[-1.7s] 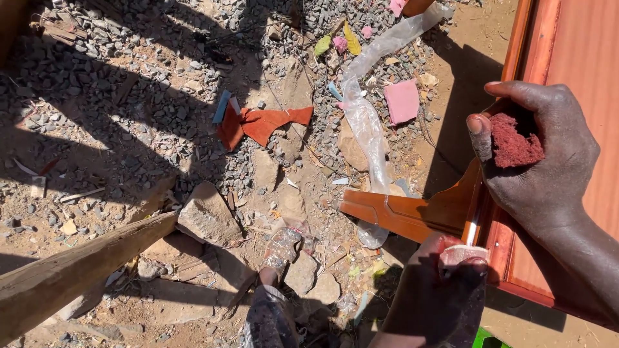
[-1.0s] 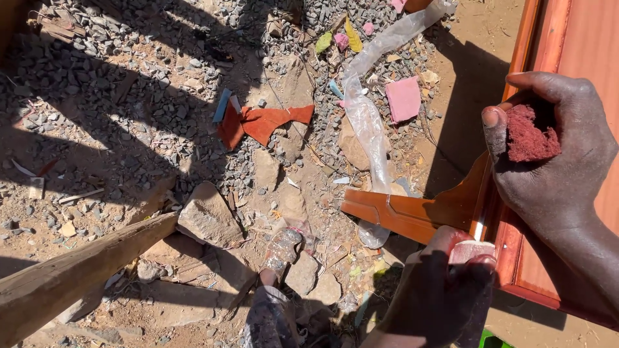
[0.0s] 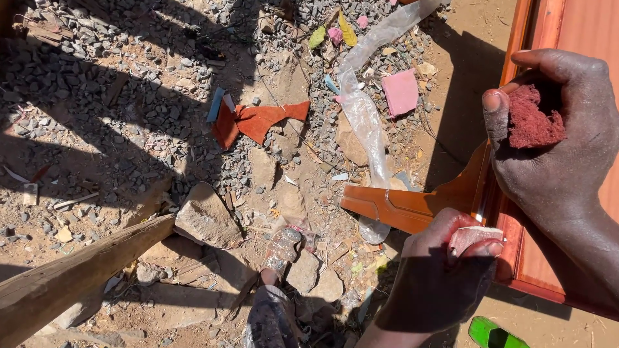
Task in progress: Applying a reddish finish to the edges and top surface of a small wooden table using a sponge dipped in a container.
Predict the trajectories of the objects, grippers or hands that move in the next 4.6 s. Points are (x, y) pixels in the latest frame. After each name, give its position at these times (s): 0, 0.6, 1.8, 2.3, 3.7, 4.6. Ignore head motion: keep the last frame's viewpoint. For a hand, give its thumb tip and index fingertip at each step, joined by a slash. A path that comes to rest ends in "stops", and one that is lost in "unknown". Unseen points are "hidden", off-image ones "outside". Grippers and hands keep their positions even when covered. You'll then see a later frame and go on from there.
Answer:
round perforated sanding disc: (476, 246) (400, 311) (473, 281) (468, 283) (450, 293) (463, 285)
left hand: (496, 244)/(481, 237) (415, 316)/(412, 289) (482, 262)/(479, 260) (482, 269)/(476, 266) (459, 278)/(453, 259) (480, 252)/(472, 256)
right hand: (488, 91)/(527, 59) (486, 93)/(515, 60) (486, 87)/(509, 58) (479, 90)/(509, 57) (495, 89)/(514, 62) (476, 89)/(504, 56)

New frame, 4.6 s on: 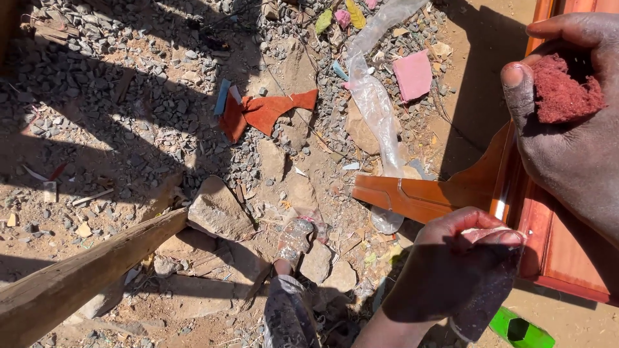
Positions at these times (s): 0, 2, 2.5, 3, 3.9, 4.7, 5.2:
red-stained sponge: (565, 92) (556, 97) (559, 92) (551, 89) (544, 99) (533, 103) (365, 226)
round perforated sanding disc: (488, 278) (487, 271) (487, 278) (497, 277) (497, 268) (417, 302) (351, 330)
left hand: (507, 244)/(498, 248) (480, 271)/(480, 267) (488, 261)/(490, 258) (497, 241)/(484, 239) (501, 221)/(492, 226) (449, 313)/(462, 313) (362, 290)/(344, 214)
right hand: (505, 67)/(538, 28) (504, 69)/(529, 41) (504, 64)/(527, 41) (496, 63)/(521, 35) (494, 70)/(524, 41) (487, 70)/(512, 41) (340, 234)/(365, 168)

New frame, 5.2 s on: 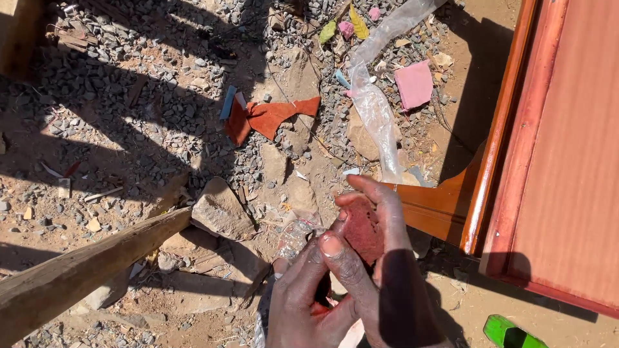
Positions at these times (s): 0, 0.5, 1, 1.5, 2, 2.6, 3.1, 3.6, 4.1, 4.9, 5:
red-stained sponge: (362, 229) (380, 262) (472, 238) (470, 256) (484, 234) (457, 269) (495, 91) (521, 48) outside (510, 21) (510, 3)
round perforated sanding disc: (346, 324) (419, 266) (503, 199) (601, 120) (608, 112) outside outside outside outside outside outside
left hand: (358, 288)/(343, 218) (380, 264)/(374, 252) (483, 236)/(458, 219) (490, 263)/(484, 248) (498, 237)/(475, 221) (483, 260)/(474, 253) (515, 81)/(498, 81) (542, 26)/(529, 33) outside outside/(486, 6) outside

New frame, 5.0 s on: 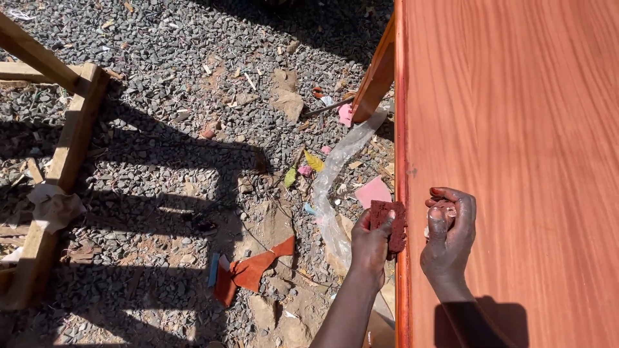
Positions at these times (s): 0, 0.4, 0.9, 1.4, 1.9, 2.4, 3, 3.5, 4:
red-stained sponge: (389, 224) (370, 120) (395, 114) (390, 14) (395, 62) (404, 58) (397, 41) outside outside
round perforated sanding disc: (441, 215) (428, 114) (436, 43) (434, 8) (435, 7) (435, 7) outside outside outside
left hand: (393, 225)/(368, 211) (373, 125)/(378, 126) (394, 119)/(385, 102) (393, 18)/(383, 6) (397, 60)/(388, 46) (402, 57)/(406, 54) (394, 42)/(397, 35) outside outside
right hand: (438, 211)/(435, 197) (429, 108)/(434, 106) (441, 24)/(439, 37) outside/(437, 3) outside/(440, 2) outside/(437, 4) outside outside outside

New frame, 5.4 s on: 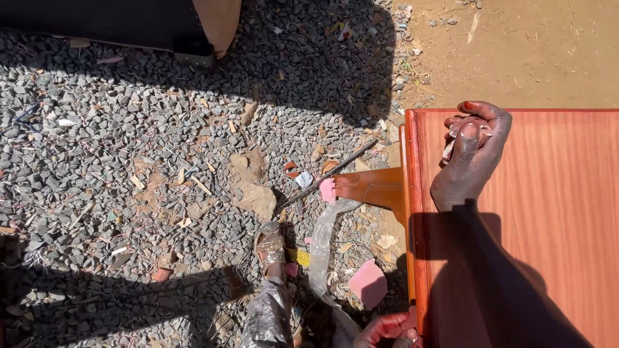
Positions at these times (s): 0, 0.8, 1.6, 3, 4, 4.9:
red-stained sponge: (410, 322) hidden (422, 256) outside outside (357, 105)
round perforated sanding disc: (462, 134) (484, 230) (529, 323) outside outside (526, 184)
left hand: (412, 332)/(413, 313) (376, 314)/(374, 298) (381, 266)/(425, 260) outside outside (333, 113)/(337, 106)
right hand: (471, 128)/(471, 109) (493, 233)/(483, 205) (561, 343)/(499, 298) outside outside (543, 175)/(526, 168)

